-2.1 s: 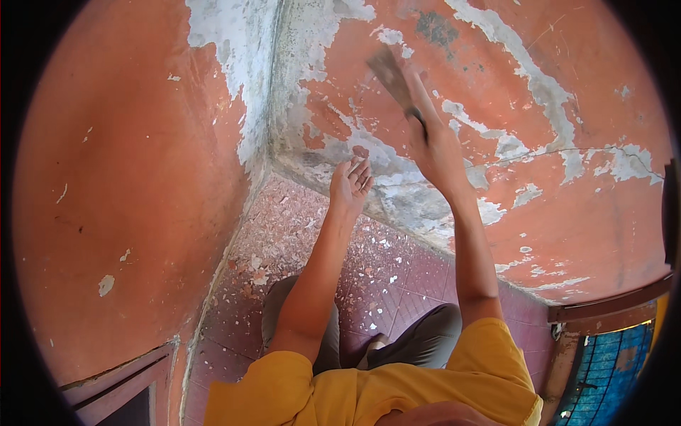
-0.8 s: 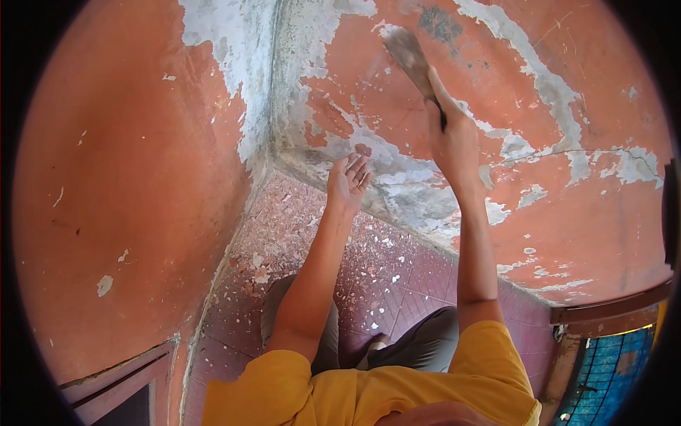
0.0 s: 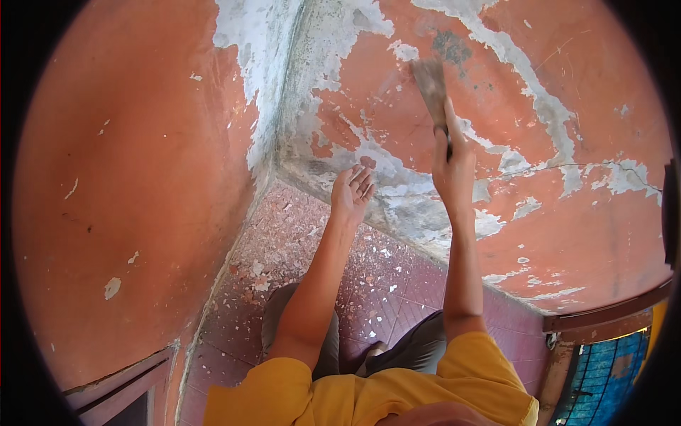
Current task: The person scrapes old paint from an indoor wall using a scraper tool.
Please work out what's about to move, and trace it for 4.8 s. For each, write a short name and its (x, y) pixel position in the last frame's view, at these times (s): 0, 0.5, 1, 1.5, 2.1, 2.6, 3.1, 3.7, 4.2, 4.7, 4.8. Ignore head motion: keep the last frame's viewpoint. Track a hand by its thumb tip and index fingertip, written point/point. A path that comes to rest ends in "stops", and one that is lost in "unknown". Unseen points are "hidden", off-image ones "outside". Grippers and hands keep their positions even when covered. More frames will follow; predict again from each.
metal paint scraper: (437, 111) (426, 115) (436, 124) (435, 128) (432, 148) (427, 127) (422, 116) (442, 60) (411, 75) (389, 108) (387, 90)
right hand: (437, 136)/(441, 101) (431, 135)/(441, 106) (437, 139)/(448, 111) (438, 145)/(447, 120) (427, 167)/(432, 145) (424, 142)/(433, 121) (420, 130)/(425, 112) (434, 88)/(436, 70) (406, 101)/(401, 92) (387, 119)/(386, 102) (390, 106)/(388, 90)

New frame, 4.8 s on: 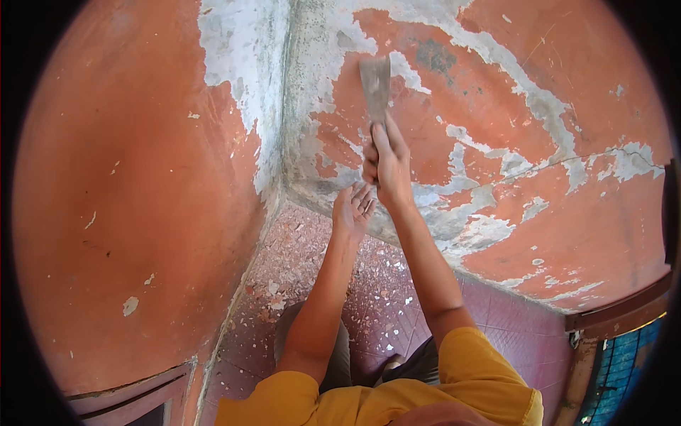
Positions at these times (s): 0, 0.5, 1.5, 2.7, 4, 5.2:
metal paint scraper: (377, 109) (380, 72) (371, 90) (410, 129) (418, 140) (413, 149)
left hand: (350, 187)/(359, 184) (353, 189)/(361, 186) (351, 187)/(360, 184) (380, 169)/(394, 163) (398, 177)/(417, 176) (393, 175)/(401, 167)
right hand: (380, 124)/(379, 108) (380, 98)/(378, 84) (369, 102)/(368, 88) (414, 148)/(393, 163) (420, 158)/(406, 175) (414, 158)/(401, 176)

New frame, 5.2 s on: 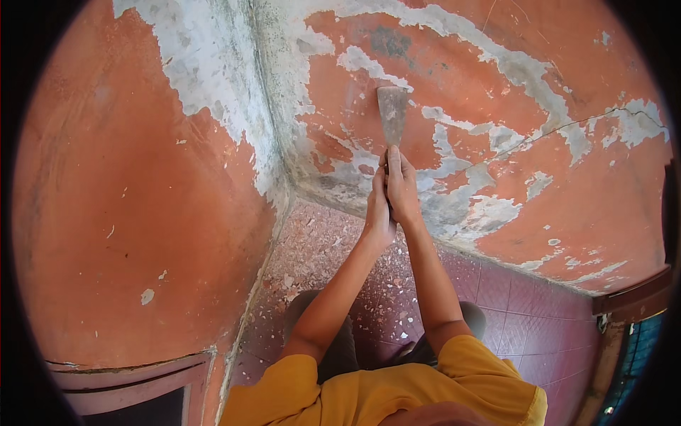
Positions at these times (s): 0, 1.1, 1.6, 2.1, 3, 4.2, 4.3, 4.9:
metal paint scraper: (393, 136) (373, 113) (372, 123) (371, 109) (371, 102) (521, 157) (511, 153) (452, 124)
left hand: (375, 164)/(387, 155) (355, 146)/(367, 135) (354, 149)/(365, 138) (352, 142)/(362, 131) (354, 134)/(362, 122) (363, 190)/(369, 195) (362, 189)/(368, 195) (358, 191)/(364, 194)
right hand: (393, 145)/(383, 165) (375, 127)/(360, 146) (373, 134)/(360, 153) (371, 123)/(357, 142) (371, 115)/(354, 133) (537, 174)/(526, 152) (527, 170)/(515, 147) (476, 143)/(461, 120)

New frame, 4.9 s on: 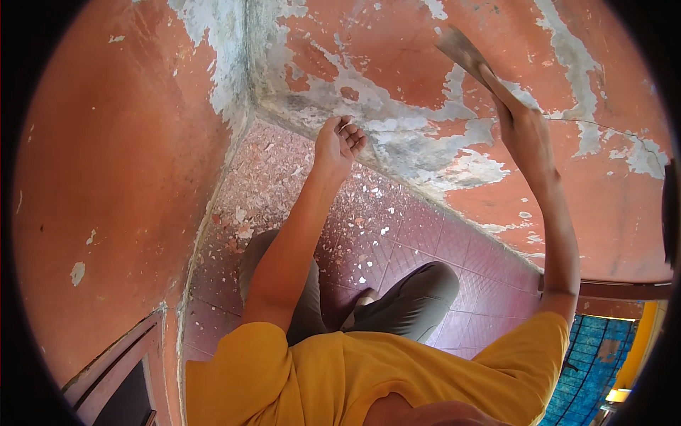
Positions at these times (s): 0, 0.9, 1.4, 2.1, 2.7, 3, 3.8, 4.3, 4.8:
metal paint scraper: (479, 70) (466, 75) (402, 37) (381, 57) (350, 42) (387, 86) (350, 46) (341, 81) (339, 91)
left hand: (338, 117)/(345, 121) (332, 114)/(338, 117) (338, 116)/(345, 119) (322, 110)/(328, 111) (321, 109)/(327, 111) (319, 110)/(325, 112) (317, 110)/(325, 111) (304, 108)/(307, 110) (307, 110)/(313, 112)
right hand: (500, 101)/(491, 71) (477, 105)/(468, 68) (422, 64)/(406, 30) (394, 91)/(384, 49) (367, 76)/(356, 40) (391, 106)/(397, 67) (353, 78)/(365, 47) (341, 106)/(356, 78) (336, 108)/(354, 81)

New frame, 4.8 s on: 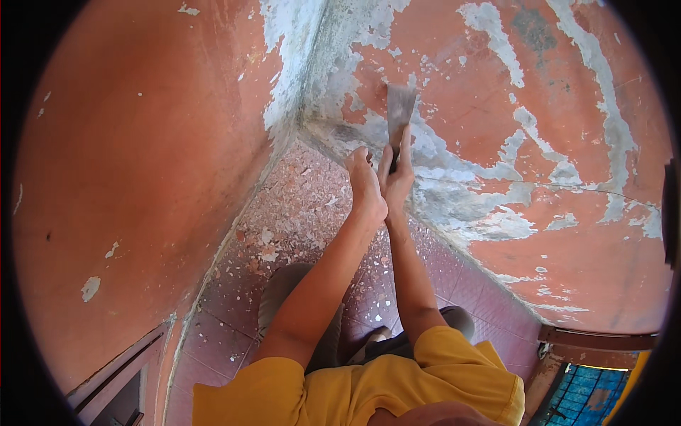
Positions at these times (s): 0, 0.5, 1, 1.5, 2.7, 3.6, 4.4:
metal paint scraper: (396, 132) (403, 145) (397, 127) (389, 91) (374, 158) (380, 154) (380, 140)
left hand: (362, 147)/(364, 147) (359, 144)/(363, 142) (355, 146)/(361, 144) (355, 147)/(366, 145) (327, 140)/(331, 138) unknown
right hand: (391, 149)/(412, 125) (394, 155)/(414, 132) (391, 137)/(409, 111) (387, 115)/(404, 89) (371, 174)/(368, 164) (377, 164)/(374, 164) (377, 157)/(373, 154)

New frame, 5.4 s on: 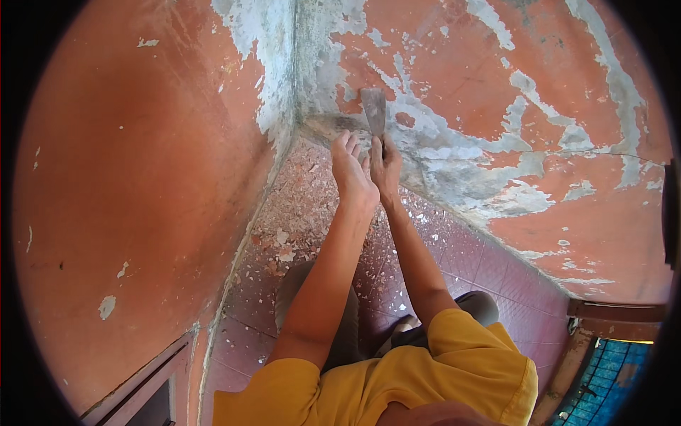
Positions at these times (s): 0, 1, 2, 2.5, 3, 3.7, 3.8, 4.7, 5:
metal paint scraper: (378, 128) (435, 140) (387, 102) (381, 104) (372, 93) (388, 114) (382, 117) (341, 139) (344, 146)
left hand: (342, 133)/(345, 132) (355, 133)/(359, 133) (356, 133)/(364, 133) (353, 132)/(361, 130) (349, 134)/(356, 131) (373, 153)/(386, 160) (363, 143)/(377, 151) (335, 146)/(346, 165) (336, 150)/(346, 172)
right hand: (376, 142)/(373, 144) (443, 165)/(440, 133) (397, 123)/(397, 101) (388, 121)/(390, 100) (378, 107)/(380, 86) (387, 129)/(380, 121) (378, 132)/(377, 120) (343, 148)/(344, 134) (345, 151)/(344, 138)

